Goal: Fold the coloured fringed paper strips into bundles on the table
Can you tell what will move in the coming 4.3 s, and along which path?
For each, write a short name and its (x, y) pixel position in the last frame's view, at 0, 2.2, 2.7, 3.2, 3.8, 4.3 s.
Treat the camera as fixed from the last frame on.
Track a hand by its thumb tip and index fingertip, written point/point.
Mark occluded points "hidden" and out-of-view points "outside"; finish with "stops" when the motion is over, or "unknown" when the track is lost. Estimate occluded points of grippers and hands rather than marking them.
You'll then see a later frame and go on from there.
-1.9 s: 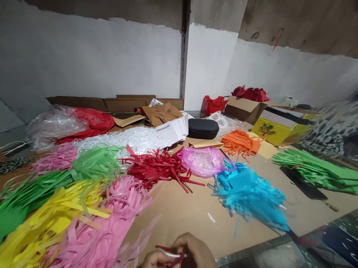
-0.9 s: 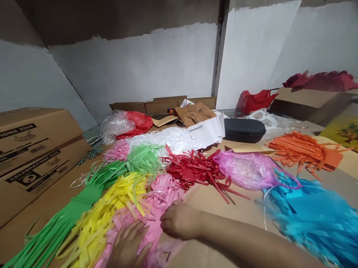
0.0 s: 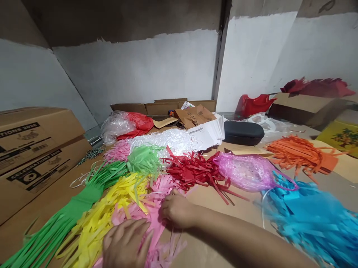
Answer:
pink fringed paper strip: (152, 222) (252, 225) (238, 224) (241, 226) (235, 216) (245, 219)
right hand: (162, 221)/(163, 218) (240, 206)/(218, 196) (249, 245)/(242, 231) (241, 227)/(242, 234) (237, 220)/(235, 222) (243, 230)/(238, 221)

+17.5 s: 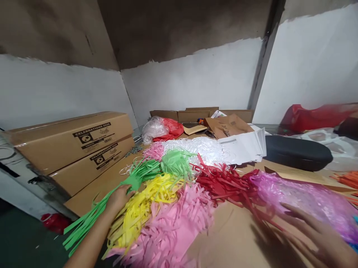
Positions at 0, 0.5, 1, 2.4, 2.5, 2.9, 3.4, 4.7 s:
yellow fringed paper strip: (139, 208) (139, 208) (139, 208) (143, 205) (143, 205) (142, 208) (140, 207) (124, 124)
right hand: (292, 235)/(277, 217) (282, 250)/(272, 235) outside/(263, 249) (151, 208)/(154, 203) (149, 212)/(154, 207) (146, 212)/(147, 197) (145, 212)/(144, 202) (150, 217)/(156, 215)

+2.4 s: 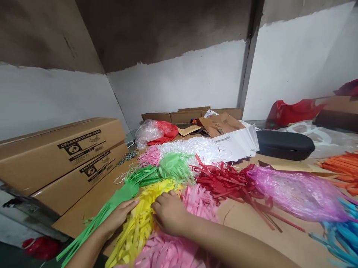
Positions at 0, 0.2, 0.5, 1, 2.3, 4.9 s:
yellow fringed paper strip: (143, 214) (144, 215) (143, 218) (140, 217) (117, 131) hidden
right hand: (153, 217)/(156, 211) (152, 222)/(156, 216) (149, 222)/(148, 206) (147, 222)/(145, 211) (153, 227)/(158, 223) outside/(357, 255)

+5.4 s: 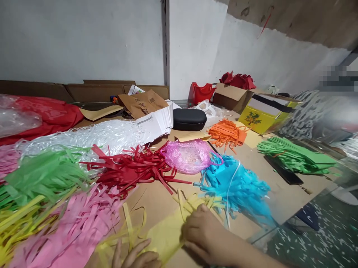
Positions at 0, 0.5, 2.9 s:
right hand: (185, 243)/(186, 243) (177, 221)/(182, 226) (173, 216)/(176, 216)

